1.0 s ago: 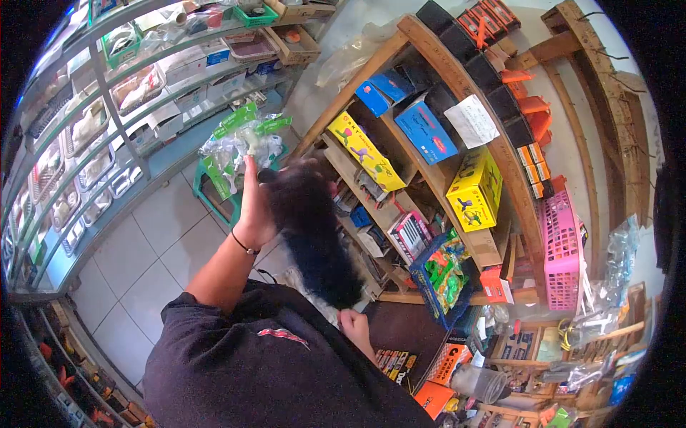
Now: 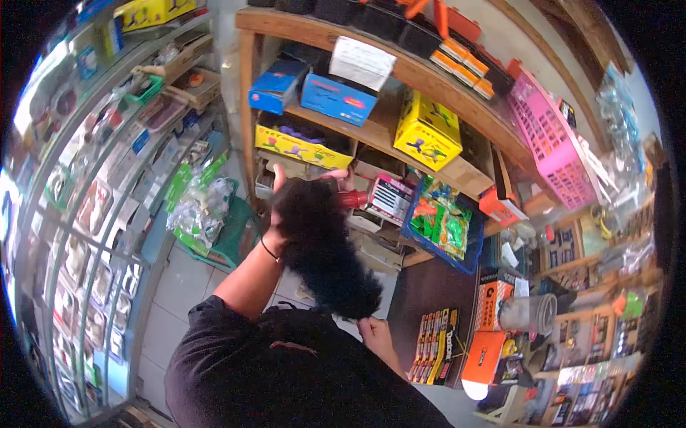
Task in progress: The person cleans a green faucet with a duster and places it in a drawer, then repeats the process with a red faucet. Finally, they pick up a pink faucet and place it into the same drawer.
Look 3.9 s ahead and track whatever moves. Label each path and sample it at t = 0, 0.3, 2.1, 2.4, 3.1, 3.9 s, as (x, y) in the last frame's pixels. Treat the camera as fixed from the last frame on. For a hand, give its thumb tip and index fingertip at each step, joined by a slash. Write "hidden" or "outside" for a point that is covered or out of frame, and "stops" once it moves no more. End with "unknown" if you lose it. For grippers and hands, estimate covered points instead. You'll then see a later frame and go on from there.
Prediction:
black feather duster with pink handle: (327, 255) (350, 243) (365, 225) (371, 216) (434, 178) (447, 147)
red plastic faucet: (350, 199) (409, 182) (403, 169) (403, 181) (402, 209) (394, 262)
left hand: (272, 164)/(342, 169) (344, 129)/(418, 154) (377, 137)/(399, 152) (400, 164)/(389, 151) (383, 162)/(405, 186) (388, 241)/(396, 247)
right hand: (364, 316)/(362, 329) (394, 304)/(390, 315) (420, 262)/(419, 270) (419, 255)/(415, 264) (447, 242)/(441, 253) (462, 147)/(442, 147)

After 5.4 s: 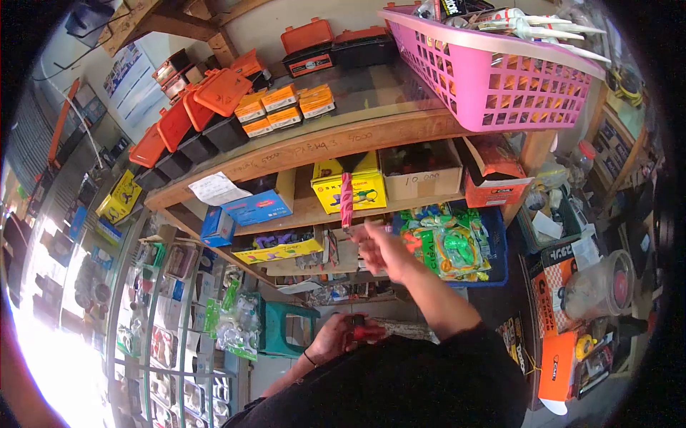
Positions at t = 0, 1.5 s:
red plastic faucet: (366, 332) (421, 270)
left hand: (346, 310)/(369, 316) (409, 270)/(406, 270)
right hand: (369, 223)/(357, 241) (424, 282)/(431, 255)

